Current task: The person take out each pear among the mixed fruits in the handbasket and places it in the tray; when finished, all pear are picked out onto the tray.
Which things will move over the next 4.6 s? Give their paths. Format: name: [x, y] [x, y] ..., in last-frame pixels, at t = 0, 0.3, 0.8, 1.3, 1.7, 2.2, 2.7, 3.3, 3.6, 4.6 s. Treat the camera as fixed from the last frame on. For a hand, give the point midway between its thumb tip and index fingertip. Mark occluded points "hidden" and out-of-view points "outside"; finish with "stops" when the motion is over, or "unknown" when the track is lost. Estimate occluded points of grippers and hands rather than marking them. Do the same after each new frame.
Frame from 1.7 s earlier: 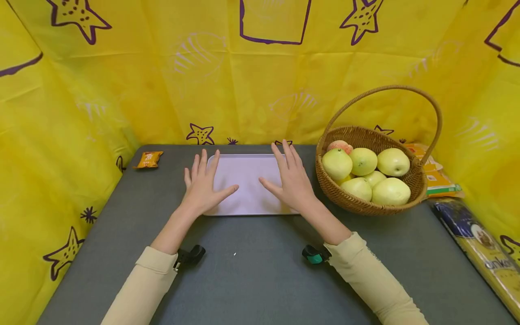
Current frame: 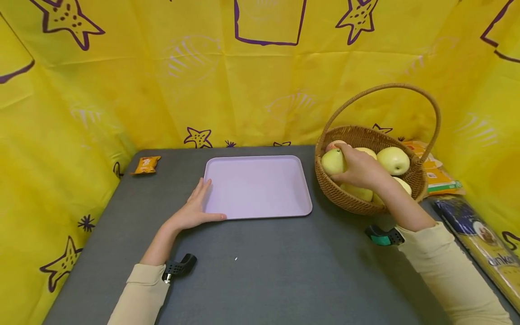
pale yellow pear: [335, 162] [335, 163] [338, 156] [329, 149] [302, 150] [269, 159] [247, 168] [228, 165] stops
right hand: [329, 163] [330, 164] [336, 155] [326, 146] [299, 149] [265, 159] [243, 168] [224, 164] [219, 163] [225, 164]

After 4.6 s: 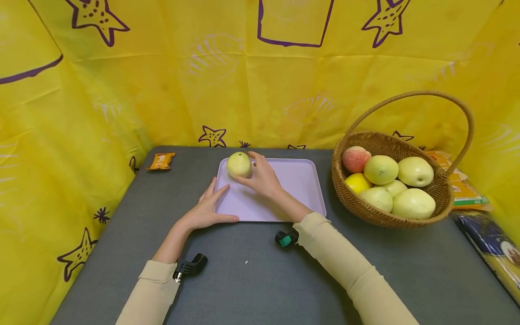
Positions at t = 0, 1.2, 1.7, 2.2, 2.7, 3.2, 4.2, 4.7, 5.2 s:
right hand: [239, 165] [267, 189] [289, 198] [313, 198] [346, 175] [365, 155] [374, 167] stops

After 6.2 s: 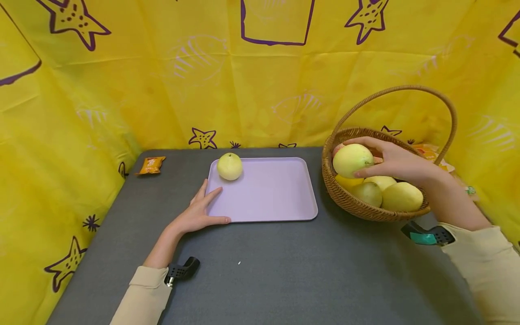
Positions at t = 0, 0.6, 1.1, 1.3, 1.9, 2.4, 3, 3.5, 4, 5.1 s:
yellow-green pear with stem: [353, 161] [317, 164] [286, 171] [279, 172] [268, 169] [264, 166] [261, 165] stops
right hand: [348, 160] [311, 160] [282, 166] [276, 168] [263, 165] [260, 161] [257, 160] [257, 160] [256, 161] [264, 162]

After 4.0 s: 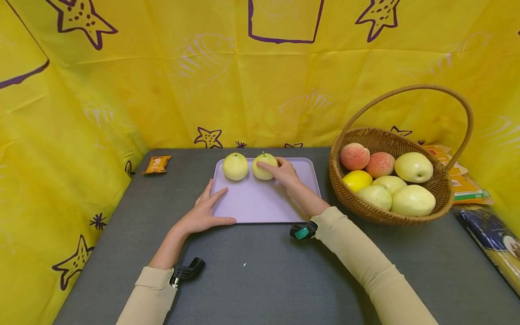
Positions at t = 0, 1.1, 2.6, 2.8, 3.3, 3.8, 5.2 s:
right hand: [262, 161] [270, 162] [330, 169] [343, 167] [360, 177] [367, 192] [368, 191]

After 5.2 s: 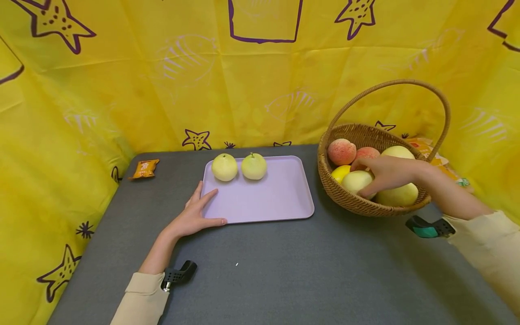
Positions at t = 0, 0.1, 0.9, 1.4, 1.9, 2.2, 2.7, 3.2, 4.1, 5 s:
oblong pale yellow pear: [358, 184] [357, 181] [347, 160] [339, 153] [322, 151] [310, 152] [293, 161] [285, 169] [283, 167] [284, 164]
right hand: [354, 185] [353, 181] [345, 158] [335, 147] [318, 147] [305, 150] [287, 159] [280, 166] [280, 162] [281, 161]

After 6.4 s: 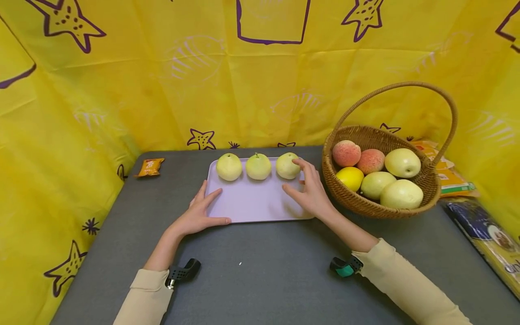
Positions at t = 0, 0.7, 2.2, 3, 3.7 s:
right hand: [286, 174] [293, 184] [365, 178] [385, 189] [387, 197]

